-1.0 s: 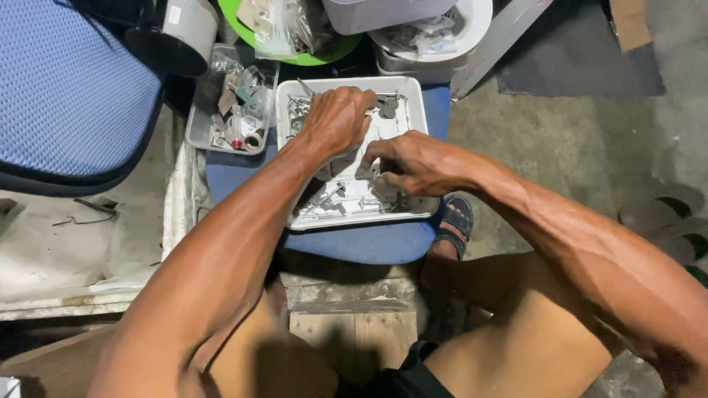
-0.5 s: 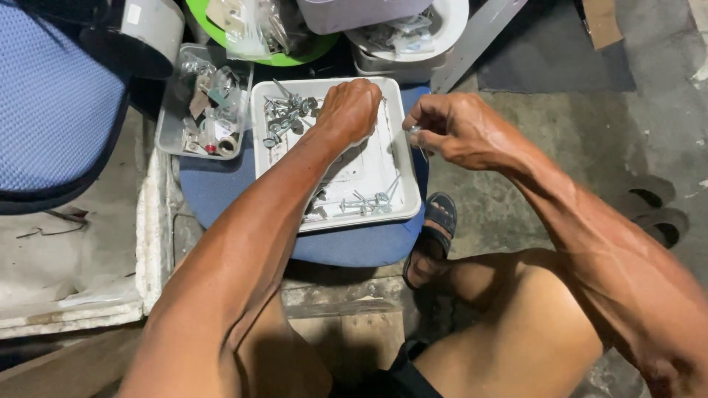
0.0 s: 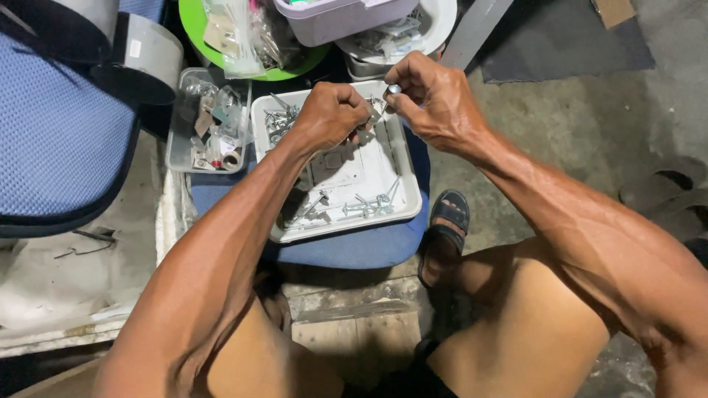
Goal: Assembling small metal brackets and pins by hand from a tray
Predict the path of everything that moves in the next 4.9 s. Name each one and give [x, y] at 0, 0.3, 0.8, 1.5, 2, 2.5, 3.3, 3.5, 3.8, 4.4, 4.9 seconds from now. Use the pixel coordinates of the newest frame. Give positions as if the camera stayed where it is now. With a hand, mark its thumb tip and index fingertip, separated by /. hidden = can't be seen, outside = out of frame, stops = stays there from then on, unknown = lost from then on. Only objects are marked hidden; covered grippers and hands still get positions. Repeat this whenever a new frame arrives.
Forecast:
small dark metal bracket: [375, 108] [372, 109] [360, 102] [324, 114] [339, 108] [351, 103] [350, 105] [350, 105] [350, 105] [350, 105] hidden
silver flat-headed pin: [393, 90] [384, 95] [362, 90] [326, 111] hidden hidden hidden hidden hidden hidden hidden
small dark metal bracket: hidden hidden hidden hidden hidden hidden [321, 122] [323, 125] [326, 129] [341, 136] [342, 125]
left hand: [372, 108]/[365, 120] [369, 118]/[369, 121] [353, 101]/[357, 103] [320, 116]/[316, 112] [310, 128]/[310, 125] [326, 139]/[326, 132] [312, 124]/[316, 118] [312, 130]/[317, 122] [312, 131]/[318, 126] [332, 137]/[337, 131] [333, 125]/[338, 122]
right hand: [392, 94]/[393, 87] [382, 100]/[384, 91] [366, 89]/[365, 86] [328, 121]/[327, 93] [367, 130]/[359, 125] [369, 128]/[369, 127] [363, 203]/[365, 203] [357, 199]/[363, 199] [363, 205]/[364, 205] [350, 147]/[359, 155] [350, 134]/[345, 119]

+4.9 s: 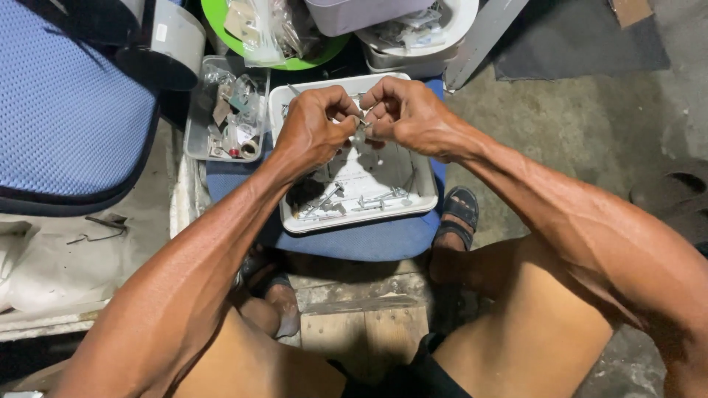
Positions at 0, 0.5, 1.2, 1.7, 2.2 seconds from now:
small dark metal bracket: [360, 119] [341, 125] [372, 101] [379, 98] hidden
silver flat-headed pin: [365, 123] [343, 122] hidden hidden hidden
thin silver pin: hidden hidden [380, 192] [394, 174] [396, 168]
left hand: [350, 119]/[356, 116] [334, 126]/[335, 124] [359, 113]/[365, 104] [372, 111]/[368, 95] [370, 95]/[367, 96]
right hand: [368, 128]/[363, 113] [358, 142]/[351, 125] [397, 193]/[405, 189] [407, 176]/[418, 173] [411, 170]/[416, 168]

